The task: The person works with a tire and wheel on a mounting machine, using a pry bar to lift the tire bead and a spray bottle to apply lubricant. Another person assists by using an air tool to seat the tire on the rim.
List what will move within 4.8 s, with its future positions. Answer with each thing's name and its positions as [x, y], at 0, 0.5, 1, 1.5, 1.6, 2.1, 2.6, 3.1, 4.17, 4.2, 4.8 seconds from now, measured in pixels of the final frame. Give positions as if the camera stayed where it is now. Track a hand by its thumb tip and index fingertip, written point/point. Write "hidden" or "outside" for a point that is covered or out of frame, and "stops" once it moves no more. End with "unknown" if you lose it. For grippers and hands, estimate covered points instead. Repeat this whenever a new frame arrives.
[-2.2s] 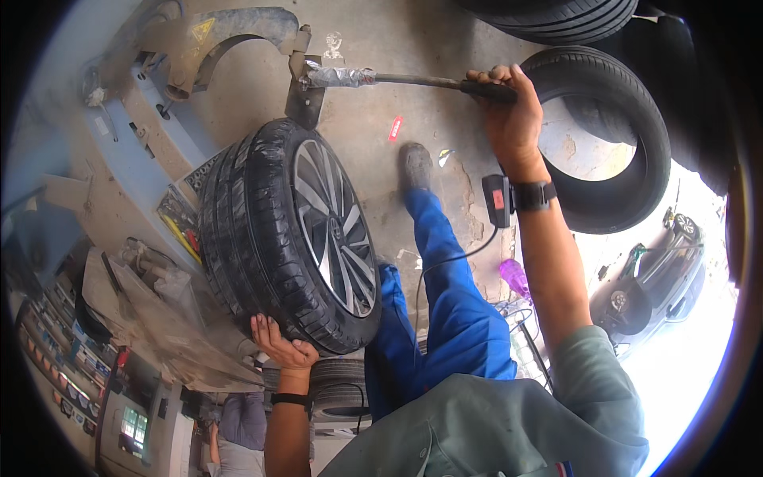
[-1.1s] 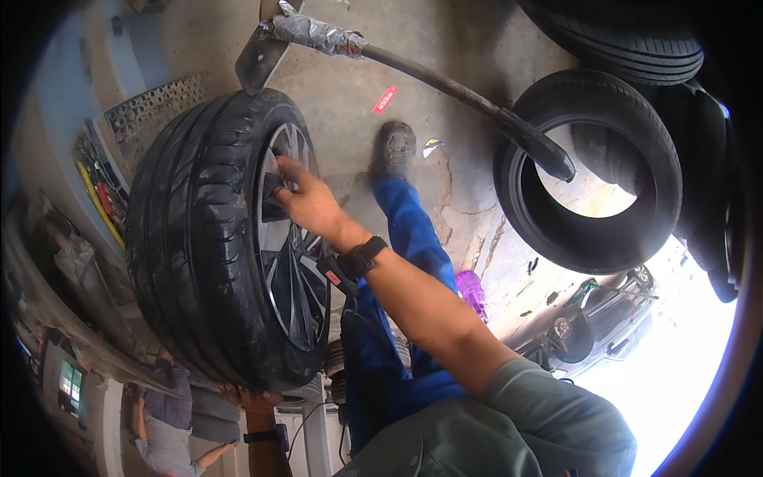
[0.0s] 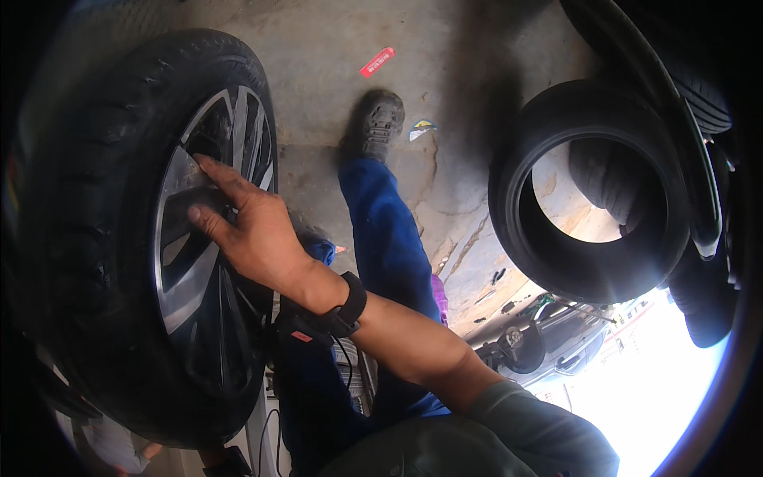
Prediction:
black tire on alloy wheel: [149, 238] [158, 239] [159, 237] [159, 240] [156, 242] [161, 253] [161, 263] [153, 271] [159, 419] [160, 424] [198, 452]
left hand: [185, 406]/[160, 385] [188, 404]/[165, 385] [192, 406]/[171, 388] [193, 404]/[175, 389] [195, 405]/[177, 390] [205, 408]/[187, 395] [211, 416]/[196, 404] [164, 428]/[153, 419] [194, 447]/[181, 438] [195, 449]/[180, 440] [209, 458]/[191, 446]
right hand: [196, 213]/[206, 159] [200, 215]/[209, 163] [199, 218]/[207, 168] [202, 223]/[210, 173] [201, 226]/[207, 176] [203, 251]/[205, 205] [201, 264]/[203, 224] [197, 260]/[200, 218] [99, 400]/[71, 347] [101, 402]/[71, 349] [194, 463]/[165, 442]

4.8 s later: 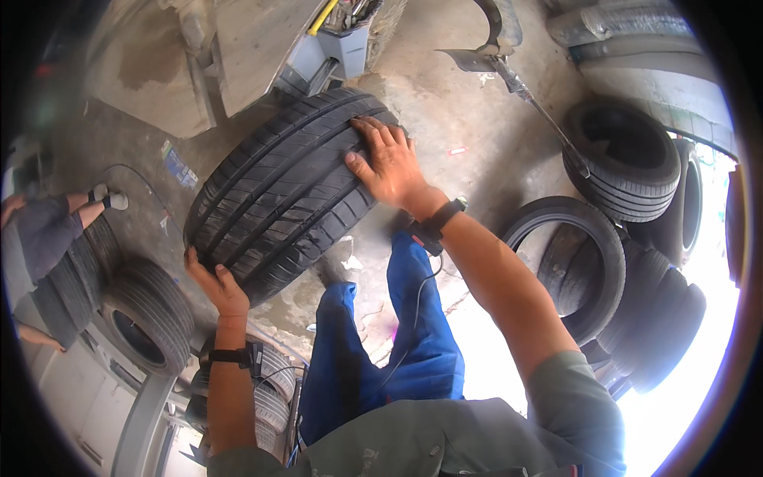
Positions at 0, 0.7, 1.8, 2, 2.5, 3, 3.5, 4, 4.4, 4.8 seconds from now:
black tire on alloy wheel: [290, 193] [200, 274] [211, 229] [217, 216] [182, 241] [187, 244] stops
left hand: [216, 261]/[191, 244] [176, 299]/[162, 285] [165, 215]/[157, 205] [246, 299]/[239, 292] [297, 366]/[289, 365] [298, 366]/[289, 363] stops
right hand: [348, 157]/[359, 120] [250, 238]/[249, 229] [251, 175]/[259, 166] [247, 179]/[257, 164] [189, 227]/[162, 186] unknown

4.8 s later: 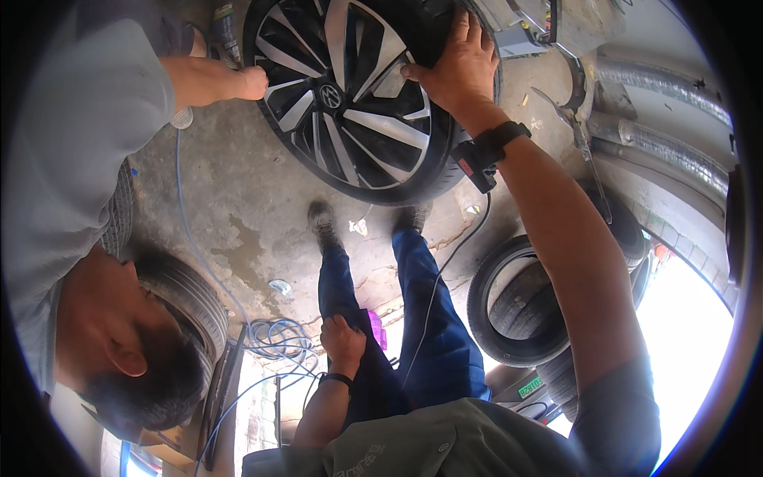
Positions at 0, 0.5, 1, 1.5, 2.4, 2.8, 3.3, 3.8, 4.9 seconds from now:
black tire on alloy wheel: [366, 87] [370, 88] [369, 87] [368, 85] [378, 71] [436, 38] [461, 42] [455, 89] [457, 106]
left hand: [352, 326]/[343, 322] [354, 326]/[346, 323] [351, 325]/[343, 320] [351, 324]/[343, 320] [333, 290]/[324, 284] [393, 62]/[386, 24] [442, 51]/[501, 25] [445, 85]/[501, 62] [453, 113]/[498, 91]

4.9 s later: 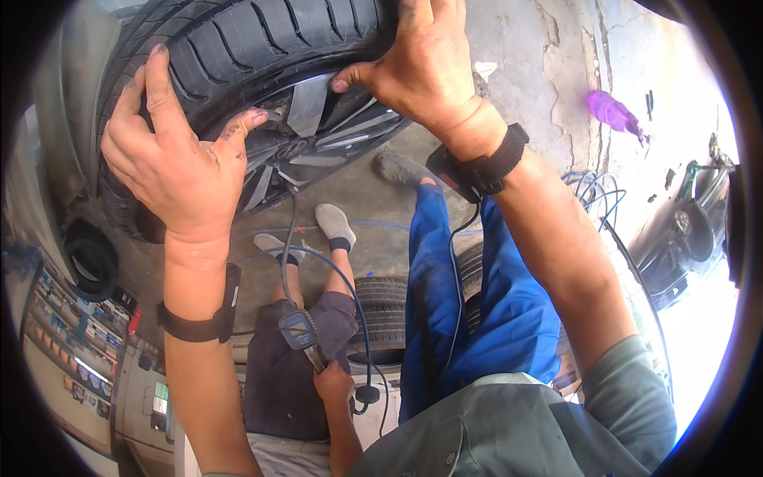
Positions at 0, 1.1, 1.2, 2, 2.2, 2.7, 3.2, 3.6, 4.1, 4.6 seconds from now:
black tire on alloy wheel: [256, 105] [298, 100] [297, 99] [312, 104] [309, 97] [307, 69] [308, 89] [296, 95] [287, 100] [275, 95]
left hand: [274, 109]/[170, 42] [278, 105]/[167, 37] [275, 89]/[165, 44] [271, 51]/[174, 23] [268, 44]/[174, 20] [275, 42]/[181, 13] [248, 67]/[172, 30] [235, 60]/[175, 31] [232, 64]/[166, 32] [244, 101]/[153, 41]
right hand: [352, 72]/outside [387, 59]/outside [385, 61]/outside [378, 23]/outside [380, 15]/outside [382, 20]/outside [375, 31]/outside [370, 24]/outside [367, 24]/outside [338, 55]/outside

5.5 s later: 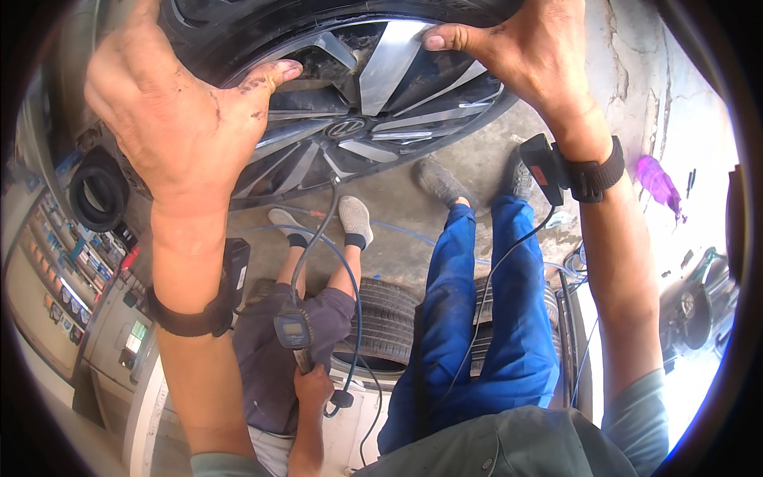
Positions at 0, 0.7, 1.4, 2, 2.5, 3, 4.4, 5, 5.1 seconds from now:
black tire on alloy wheel: [316, 81] [296, 91] [296, 68] [341, 24] outside outside outside outside outside
right hand: [434, 38]/outside [418, 34]/outside [417, 26]/outside [477, 26]/outside [491, 29]/outside [485, 20]/outside unknown

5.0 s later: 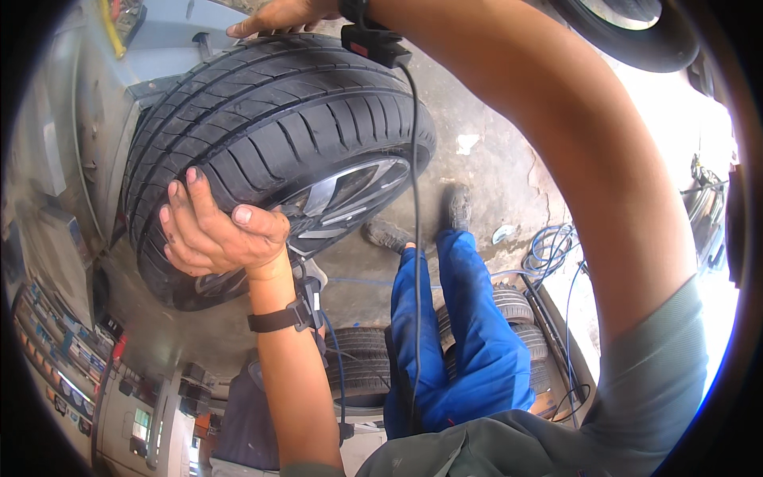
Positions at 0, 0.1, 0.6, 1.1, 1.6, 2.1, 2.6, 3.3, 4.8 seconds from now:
black tire on alloy wheel: [274, 165] [270, 168] [278, 180] [252, 238] [240, 217] [358, 314] [390, 317] [399, 327] [386, 297]
left hand: [234, 205]/[191, 167] [234, 205]/[192, 168] [231, 222]/[190, 180] [159, 287]/[149, 241] [120, 233]/[145, 220] [203, 341]/[186, 313] [246, 358]/[218, 338] [250, 368]/[215, 342] [285, 359]/[233, 335]
right hand: [224, 34]/[240, 32] [217, 37]/[233, 36] [227, 41]/[250, 39] [239, 178]/[255, 90] [258, 181]/[252, 117] [481, 274]/[467, 233] [495, 303]/[504, 265] [506, 264]/[485, 242] [472, 148]/[461, 131]

